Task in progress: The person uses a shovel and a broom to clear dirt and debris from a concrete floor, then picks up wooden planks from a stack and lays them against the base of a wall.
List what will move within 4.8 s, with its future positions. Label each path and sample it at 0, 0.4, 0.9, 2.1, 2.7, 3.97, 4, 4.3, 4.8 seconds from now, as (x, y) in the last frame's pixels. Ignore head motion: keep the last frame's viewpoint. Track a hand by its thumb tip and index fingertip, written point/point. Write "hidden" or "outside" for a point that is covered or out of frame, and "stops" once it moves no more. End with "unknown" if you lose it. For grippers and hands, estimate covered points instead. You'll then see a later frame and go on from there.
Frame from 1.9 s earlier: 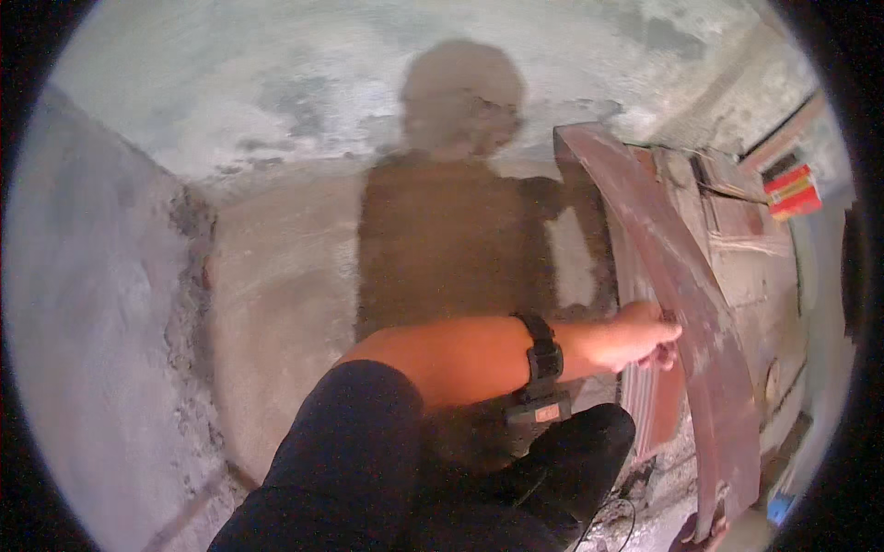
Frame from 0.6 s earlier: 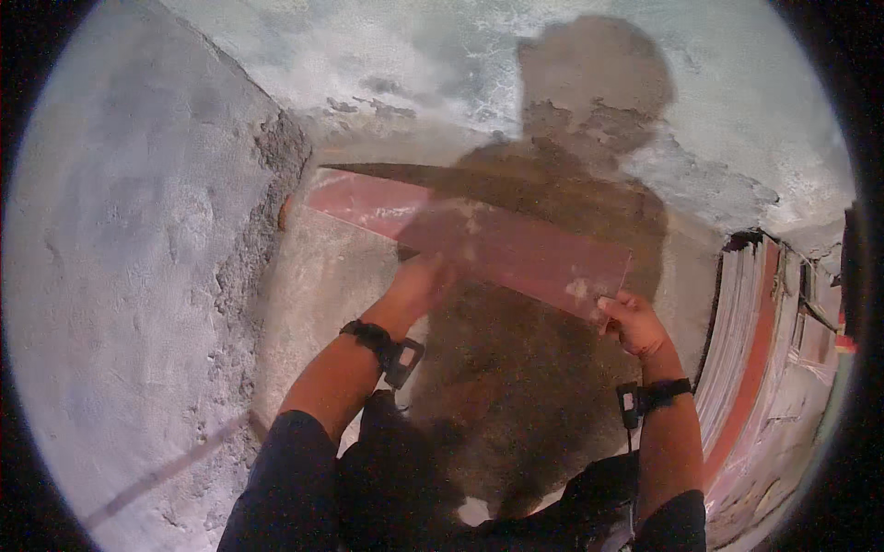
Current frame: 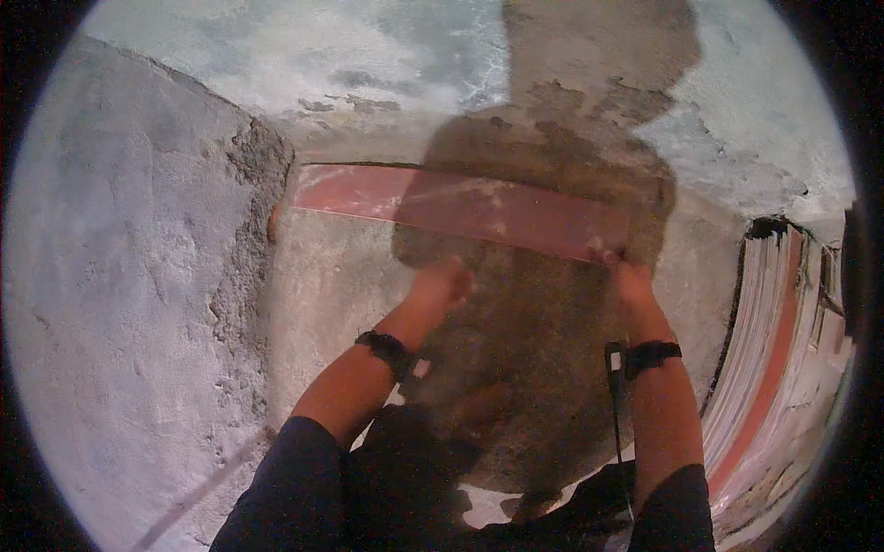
dusty maroon plank with white streaks: (456, 206) (454, 202) (454, 187) stops
long red wooden plank: (778, 362) (778, 362) (778, 362) (778, 362) (778, 362) (775, 415) (777, 419) (793, 470) (782, 462)
left hand: (457, 261)/(465, 269) (453, 268)/(460, 275) (468, 285)/(472, 290) (529, 306)/(523, 305) (531, 308)/(525, 306) (588, 329)/(577, 320) (600, 331)/(589, 321) (732, 397)/(719, 392) (772, 413)/(765, 412)
right hand: (605, 248)/(611, 241) (593, 239)/(603, 240) (674, 319)/(674, 304) (680, 513)/(670, 520) (676, 519)/(671, 518) (656, 528)/(698, 513) (657, 531)/(699, 517) outside/(708, 551) outside

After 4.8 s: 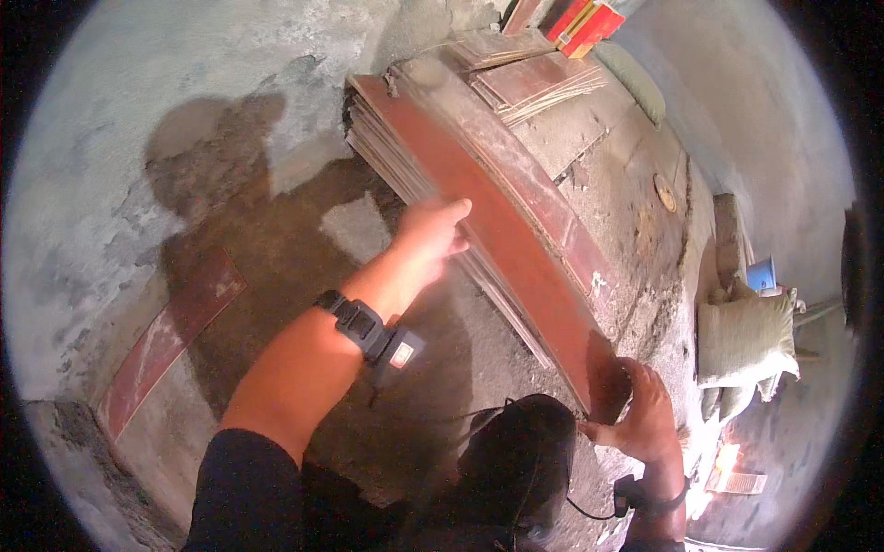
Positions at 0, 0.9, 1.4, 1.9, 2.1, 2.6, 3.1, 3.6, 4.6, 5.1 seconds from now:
long red wooden plank: (490, 217) (303, 335) (197, 388) (152, 388) (147, 376) (158, 355) (158, 352) (159, 340) stops
left hand: (470, 203)/(467, 211) (328, 347)/(332, 345) (208, 397)/(220, 400) (200, 385)/(212, 382) (199, 373)/(209, 376) (195, 359)/(199, 359) (189, 352)/(197, 353) (184, 354)/(195, 355) (209, 373)/(215, 380) (221, 380)/(227, 389)
right hand: (587, 435)/(625, 364) (584, 411)/(561, 336) (390, 342)/(330, 281) (275, 331)/(223, 287) (262, 321)/(214, 272) (316, 316)/(281, 254) (307, 322)/(285, 259) (311, 316)/(292, 253) (561, 293)/(573, 259) (535, 316)/(543, 262)

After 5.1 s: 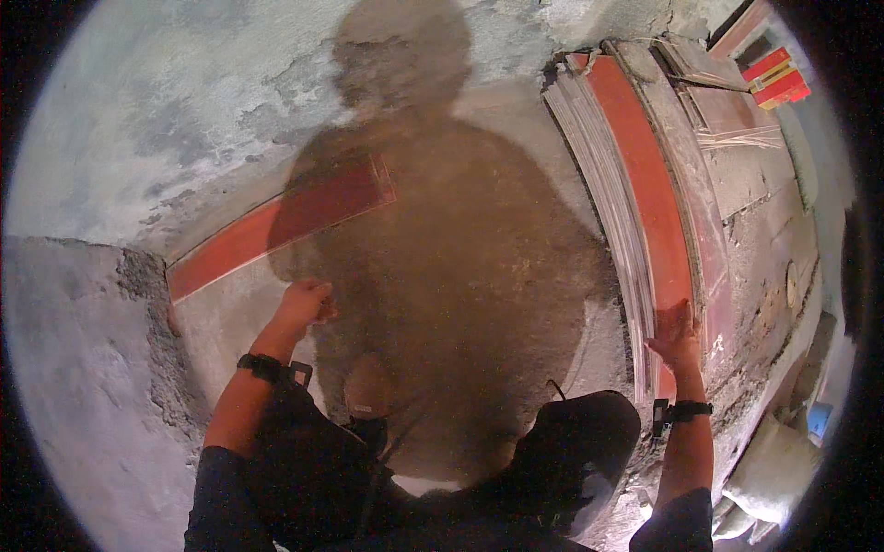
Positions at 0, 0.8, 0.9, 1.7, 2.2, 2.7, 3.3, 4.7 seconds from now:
long glossy red wooden plank: (655, 204) (680, 220) (686, 226) (471, 215) (319, 253) (273, 230) (273, 212) (280, 208)
left hand: (328, 283)/(330, 294) (604, 269)/(584, 269) (649, 271)/(629, 275) (501, 258)/(502, 262) (300, 262)/(309, 256) (237, 248)/(241, 247) (233, 237)/(236, 234) (227, 241)/(231, 232)
right hand: (651, 348)/(682, 300) (680, 379)/(700, 329) (679, 395)/(699, 342) (616, 399)/(634, 313) (477, 308)/(477, 213) (526, 290)/(534, 219) (512, 295)/(517, 219) (508, 291)/(525, 229)

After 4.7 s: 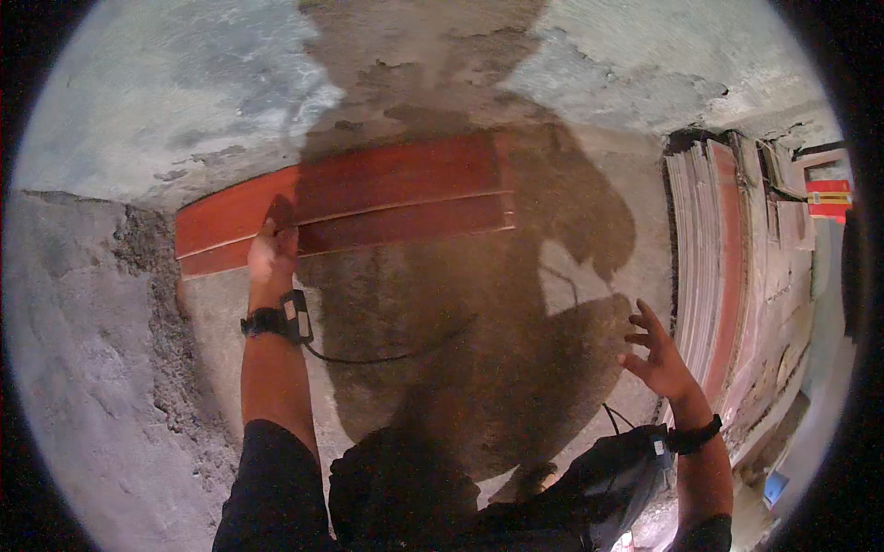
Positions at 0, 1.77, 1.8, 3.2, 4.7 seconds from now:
long glossy red wooden plank: (340, 185) (335, 217) (335, 218) (344, 213) (329, 202)
left hand: (273, 218)/(277, 206) (278, 252)/(287, 260) (278, 253)/(287, 261) (404, 239)/(415, 172) (474, 340)/(509, 269)
right hand: (620, 360)/(641, 301) (622, 357)/(640, 298) (621, 357)/(640, 298) (632, 369)/(657, 314) (668, 437)/(707, 411)

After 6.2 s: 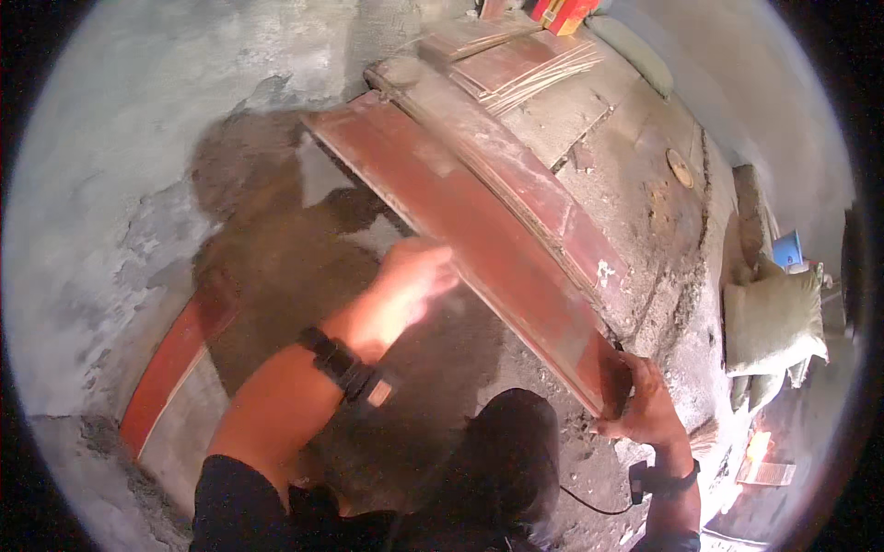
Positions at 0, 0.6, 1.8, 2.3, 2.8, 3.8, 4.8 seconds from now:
red plank with dusty edges: (477, 237) (317, 321) (194, 384) (183, 378) (178, 368) (163, 344) (160, 339)
left hand: (447, 248)/(453, 250) (287, 348)/(295, 347) (213, 400)/(216, 395) (204, 395)/(207, 395) (184, 387)/(191, 388) (170, 369)/(172, 367) (205, 374)/(212, 373)
right hand: (597, 432)/(623, 355) (550, 410)/(524, 329) (292, 331)/(244, 297) (265, 330)/(252, 288) (247, 311)/(252, 292) (221, 295)/(226, 269) (341, 231)/(347, 202)

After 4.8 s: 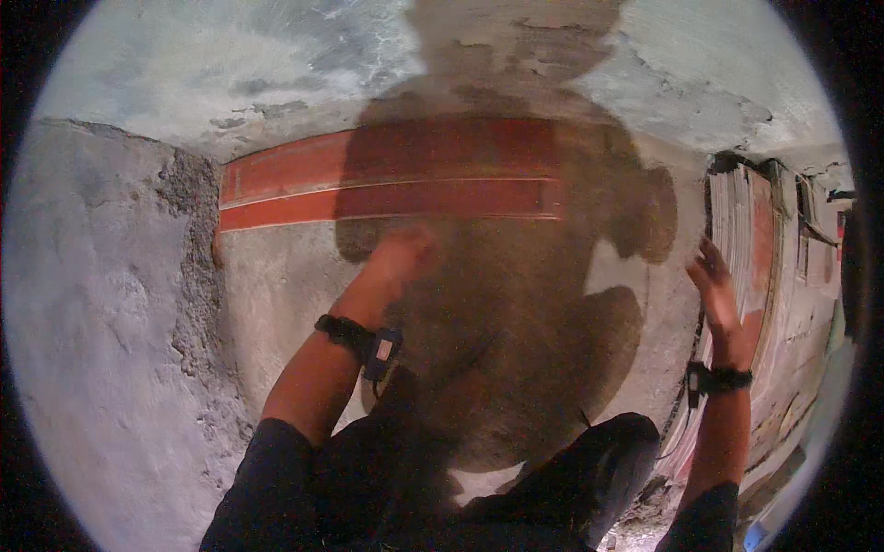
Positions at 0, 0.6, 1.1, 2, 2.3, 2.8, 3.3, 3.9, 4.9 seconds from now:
red plank with gray dust patches: (758, 293) (758, 293) (746, 341) (739, 346) (742, 353) (748, 377) (723, 368) (683, 379) (569, 345)
left hand: (428, 234)/(431, 235) (429, 278)/(421, 263) (430, 293)/(421, 269) (572, 327)/(558, 283) (598, 331)/(583, 299) (653, 341)/(640, 312) (725, 323)/(718, 321) (667, 364)/(665, 355) (503, 366)/(500, 347)
right hand: (692, 268)/(703, 243) (687, 428)/(727, 410) (677, 461)/(692, 461) (666, 470)/(663, 465) (667, 472)/(663, 466) (664, 483)/(657, 486) (644, 503)/(637, 498) (641, 494)/(635, 485) (694, 370)/(690, 367)

